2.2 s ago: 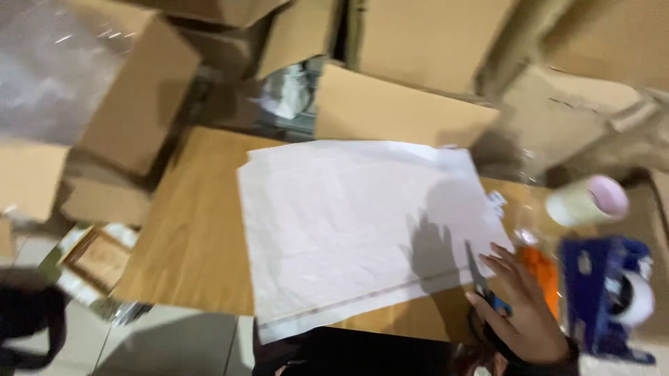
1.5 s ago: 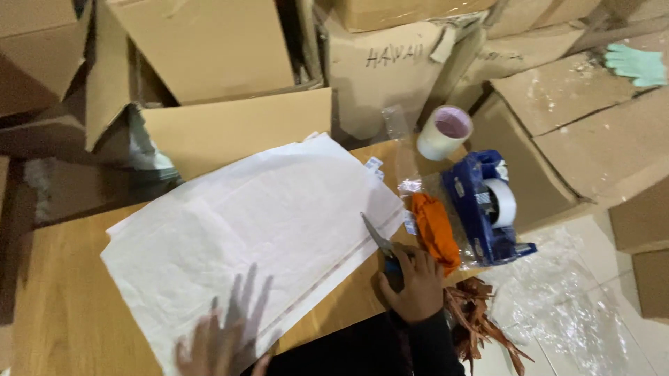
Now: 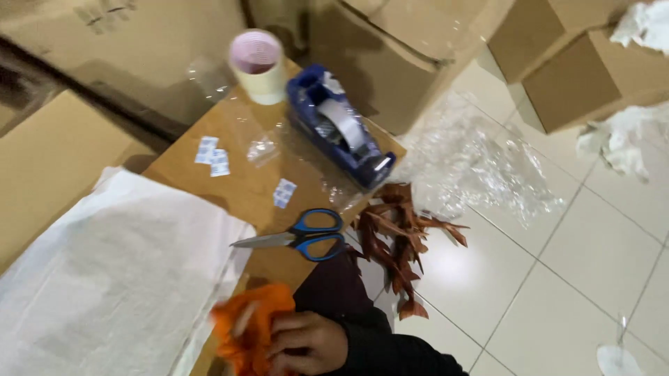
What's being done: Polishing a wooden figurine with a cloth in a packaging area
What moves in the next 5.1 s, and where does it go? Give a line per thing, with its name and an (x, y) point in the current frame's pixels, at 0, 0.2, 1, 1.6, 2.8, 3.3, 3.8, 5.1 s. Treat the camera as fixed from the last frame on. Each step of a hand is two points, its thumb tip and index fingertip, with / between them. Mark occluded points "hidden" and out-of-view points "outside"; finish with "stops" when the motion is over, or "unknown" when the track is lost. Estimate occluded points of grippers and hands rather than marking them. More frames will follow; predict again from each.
blue-handled scissors: (293, 238) (293, 238) (303, 247) (199, 309) (177, 317) (173, 319) (168, 321) (168, 321)
orange cloth: (251, 326) (221, 312) (295, 252) (173, 335) (153, 333) (142, 339) (128, 348) (128, 348)
small wooden shark figurine with tag: hidden hidden hidden hidden hidden hidden (416, 229) (323, 201)
left hand: (248, 321)/(260, 302) (235, 306)/(208, 295) (320, 277)/(312, 240) (220, 323)/(210, 305) (181, 365)/(158, 330) unknown
right hand: (279, 354)/(272, 347) (330, 311)/(323, 301) (369, 247)/(381, 235) (379, 251)/(379, 232) (241, 224)/(245, 180) (240, 248)/(256, 183) (412, 233)/(420, 221) (372, 225)/(357, 216)

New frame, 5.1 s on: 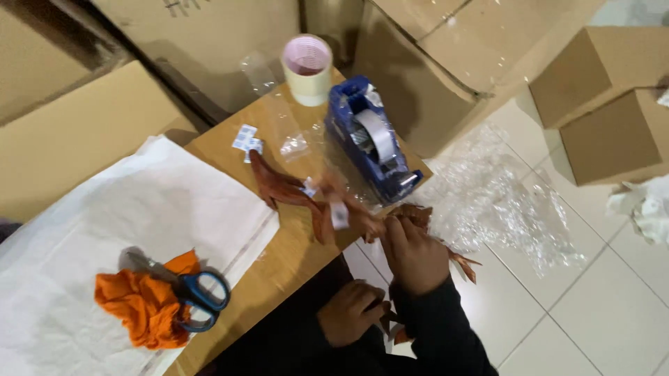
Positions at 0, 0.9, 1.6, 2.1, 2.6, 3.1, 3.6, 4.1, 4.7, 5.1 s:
small wooden shark figurine with tag: (345, 207) (307, 182) (301, 163) stops
dark wooden hammerhead figurine: (385, 313) (337, 286) (264, 210) (249, 221) (249, 221) (239, 225) (267, 219) stops
light wooden hammerhead figurine: hidden hidden hidden hidden (419, 254) (409, 221) (281, 114) (286, 106) (310, 127) (327, 153)
large wooden whale figurine with broad tail: hidden hidden hidden hidden hidden (412, 285) (370, 240) (332, 199) (337, 203) (337, 203)
left hand: (382, 309)/(390, 302) (331, 298)/(341, 284) (291, 238)/(302, 227) (263, 248)/(235, 221) (236, 277)/(209, 247) (269, 247)/(244, 208) (292, 246)/(273, 215) (300, 249)/(274, 219) (311, 261)/(288, 231) (316, 262)/(289, 231)
right hand: (388, 238)/(376, 226) (336, 213)/(346, 192) (410, 290)/(436, 275) (387, 283)/(407, 269) (404, 291)/(417, 257) (399, 286)/(402, 258) (301, 162)/(303, 144) (293, 158)/(279, 106) (320, 167)/(300, 127) (346, 185)/(352, 171)

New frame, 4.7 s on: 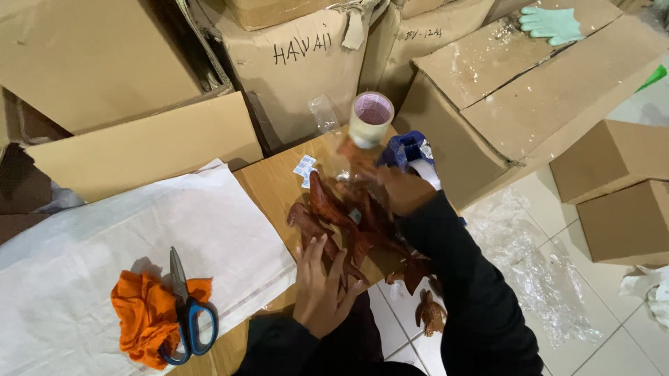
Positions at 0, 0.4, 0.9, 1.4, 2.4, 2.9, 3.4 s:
light wooden hammerhead figurine: (364, 163) (376, 188) stops
large reddish wooden shark figurine: hidden hidden hidden hidden hidden (437, 293) (467, 288)
left hand: (360, 280)/(345, 249) (362, 282)/(342, 249) (361, 282)/(340, 246) (361, 281)/(339, 243) (353, 279)/(333, 243) (346, 277)/(327, 242) (345, 276)/(327, 243)
right hand: (371, 199)/(358, 162) (393, 218)/(400, 206) (451, 292)/(460, 284) (416, 314)/(452, 291) (423, 284)/(413, 259) (425, 305)/(423, 290) (451, 286)/(440, 281)

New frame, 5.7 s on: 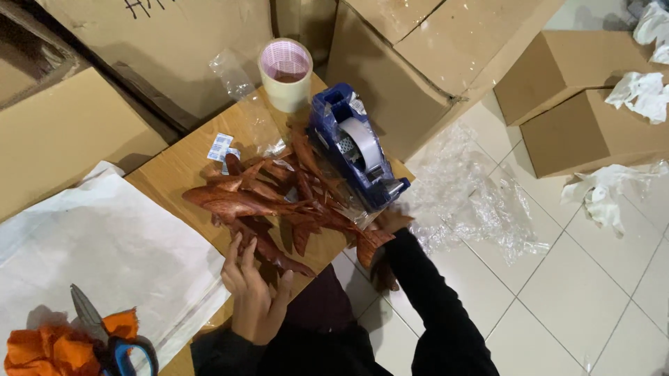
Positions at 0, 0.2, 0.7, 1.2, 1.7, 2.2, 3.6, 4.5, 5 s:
large wooden turtle figurine: hidden hidden hidden hidden (435, 240) (263, 107) (238, 128) stops
wooden shark figurine with barcode label: hidden hidden hidden hidden (479, 259) (289, 126) (293, 172) (286, 178) (286, 178)
right hand: (411, 232)/(428, 232) (388, 229)/(389, 206) (388, 226)/(383, 218) (388, 233)/(383, 218) (411, 256)/(418, 228) (266, 139)/(255, 122) (305, 195)/(323, 168) (380, 284)/(402, 265) (393, 265)/(394, 263)

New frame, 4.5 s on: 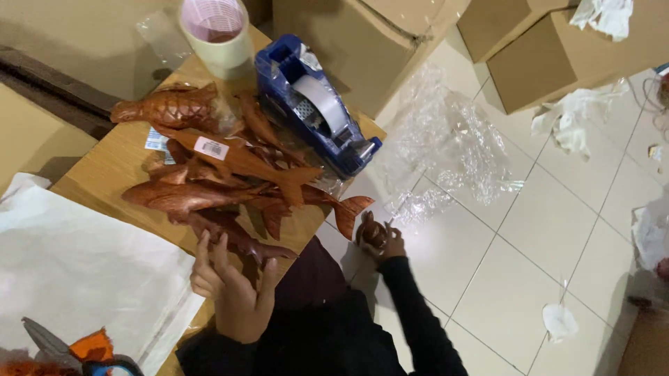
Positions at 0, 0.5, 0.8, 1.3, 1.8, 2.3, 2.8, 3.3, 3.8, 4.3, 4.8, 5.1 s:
blue-handled scissors: (82, 361) (82, 361) (82, 361) (82, 361) (82, 361) outside (234, 254) outside outside outside outside (196, 9)
orange cloth: (63, 361) (63, 361) (63, 361) outside (71, 333) (106, 344) (127, 336) (125, 336) (126, 346) stops
small wooden turtle figurine: (373, 234) (369, 234) (323, 259) (117, 370) outside outside outside outside outside outside outside outside
left hand: (273, 261)/(225, 236) (267, 261)/(220, 234) (256, 284)/(213, 258) outside outside outside outside outside outside outside outside outside
right hand: (366, 247)/(385, 224) (377, 226)/(377, 224) unknown

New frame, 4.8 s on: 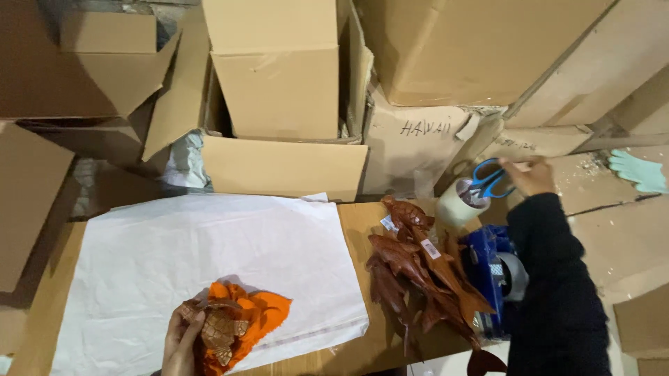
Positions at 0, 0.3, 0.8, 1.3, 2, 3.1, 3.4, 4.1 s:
orange cloth: (251, 319) (247, 318) (272, 305) (298, 291) (299, 256) (294, 269) (305, 261) (302, 273)
small wooden turtle figurine: (216, 328) (210, 328) (280, 316) (324, 257) (287, 274) (270, 291) (281, 282) (272, 277)
left hand: (200, 312)/(200, 298) (195, 316)/(192, 303) (287, 309)/(280, 283) (298, 287)/(299, 253) (282, 277)/(283, 244) (288, 276)/(288, 256) (292, 277)/(280, 269) (284, 270)/(280, 258)
right hand: (499, 163)/(513, 172) (508, 192)/(544, 168) (272, 348)/(287, 295) (310, 268)/(335, 237) (286, 282)/(301, 252) (300, 273)/(298, 260) (312, 262)/(317, 245) (291, 271)/(289, 279)

